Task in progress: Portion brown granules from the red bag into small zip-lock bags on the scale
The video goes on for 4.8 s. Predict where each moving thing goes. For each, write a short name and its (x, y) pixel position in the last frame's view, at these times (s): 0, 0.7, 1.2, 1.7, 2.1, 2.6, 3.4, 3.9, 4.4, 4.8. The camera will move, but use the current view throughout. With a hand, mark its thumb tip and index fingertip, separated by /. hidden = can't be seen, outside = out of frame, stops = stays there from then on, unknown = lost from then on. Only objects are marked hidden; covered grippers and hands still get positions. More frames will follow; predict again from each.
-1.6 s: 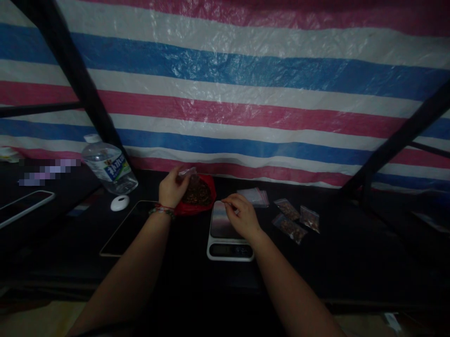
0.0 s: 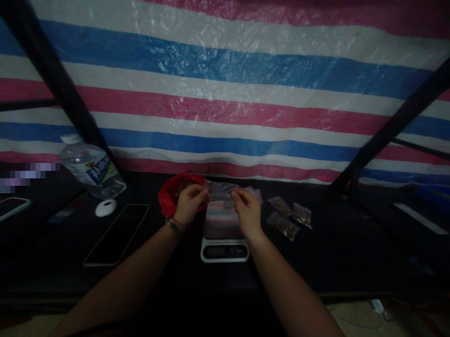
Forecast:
empty clear zip-lock bag: (221, 191) (221, 195) (245, 192) stops
small zip-lock bag of brown granules: (280, 205) (280, 205) (280, 205) (278, 204) (261, 195) (212, 208) (208, 202) (208, 197) (200, 261) hidden
left hand: (208, 191)/(207, 194) (207, 187)/(206, 182) (201, 185)/(198, 177) (206, 193)/(210, 190) (207, 190)/(208, 189) (212, 195)/(210, 204) (222, 208)/(223, 210) (222, 208)/(225, 208) (220, 252)/(224, 255) (219, 290)/(220, 297)
right hand: (233, 193)/(229, 192) (233, 193)/(229, 193) (257, 186)/(257, 190) (280, 207)/(280, 204) (262, 185)/(261, 180) (239, 193)/(236, 192) (221, 212)/(217, 201) (225, 209)/(218, 202) (222, 254)/(214, 245) (223, 291)/(211, 290)

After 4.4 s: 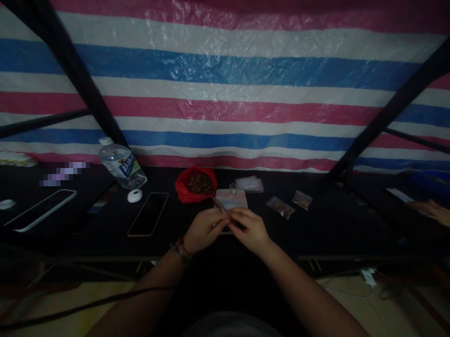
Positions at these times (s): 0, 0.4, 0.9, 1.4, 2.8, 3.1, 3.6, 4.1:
small zip-lock bag of brown granules: (221, 207) (218, 248) (227, 255) (236, 261) (223, 286) (205, 286) (195, 267) (198, 228)
red plastic bag of brown granules: (196, 184) (196, 184) (196, 184) (196, 184) (197, 195) (195, 207) stops
left hand: (229, 223)/(232, 226) (230, 245)/(231, 250) (228, 240)/(226, 250) (231, 243)/(229, 252) (194, 220)/(196, 220) (194, 235)/(195, 225) (214, 250)/(213, 226) (197, 226)/(192, 209)
right hand: (231, 224)/(225, 218) (232, 246)/(224, 245) (240, 232)/(240, 239) (242, 242)/(236, 243) (237, 267)/(228, 246) (225, 260)/(217, 240) (210, 245)/(200, 240) (236, 242)/(228, 234)

